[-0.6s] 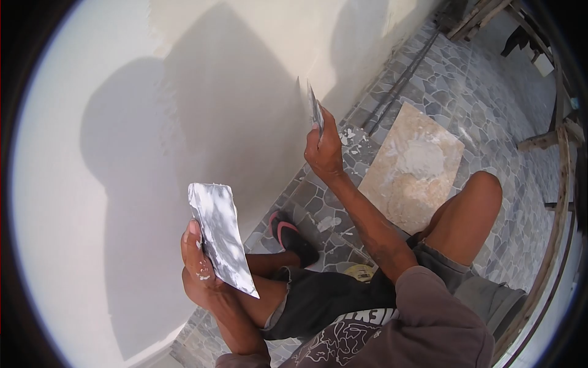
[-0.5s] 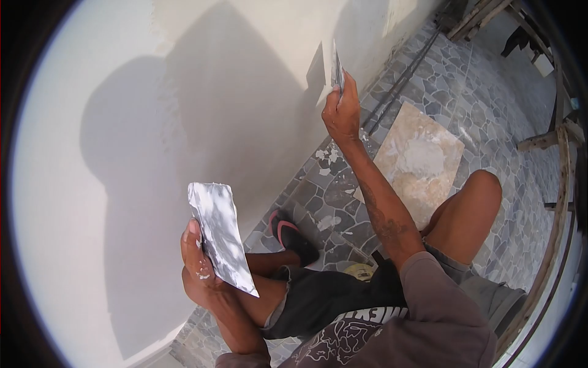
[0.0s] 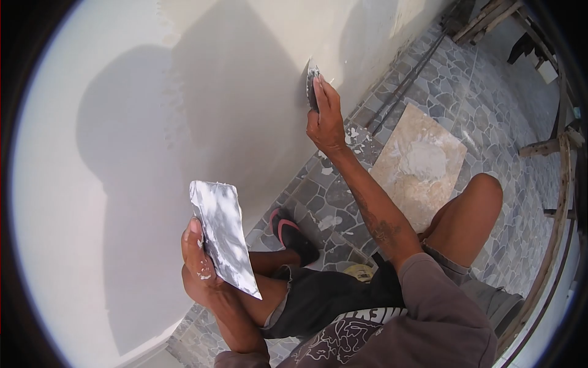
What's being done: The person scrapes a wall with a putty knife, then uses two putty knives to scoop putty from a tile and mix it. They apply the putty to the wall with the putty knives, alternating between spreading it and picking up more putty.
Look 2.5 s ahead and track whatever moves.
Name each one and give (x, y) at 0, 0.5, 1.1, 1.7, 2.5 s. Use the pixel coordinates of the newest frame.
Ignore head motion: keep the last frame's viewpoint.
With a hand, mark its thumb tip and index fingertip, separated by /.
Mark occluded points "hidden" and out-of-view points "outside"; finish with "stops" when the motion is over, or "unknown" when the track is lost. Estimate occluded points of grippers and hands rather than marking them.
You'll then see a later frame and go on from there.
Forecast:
small dark putty knife: (313, 85) (336, 103) (319, 102) (350, 65) (264, 154)
right hand: (319, 109)/(318, 79) (331, 123)/(334, 106) (316, 121)/(321, 96) (346, 86)/(347, 63) (277, 170)/(267, 144)

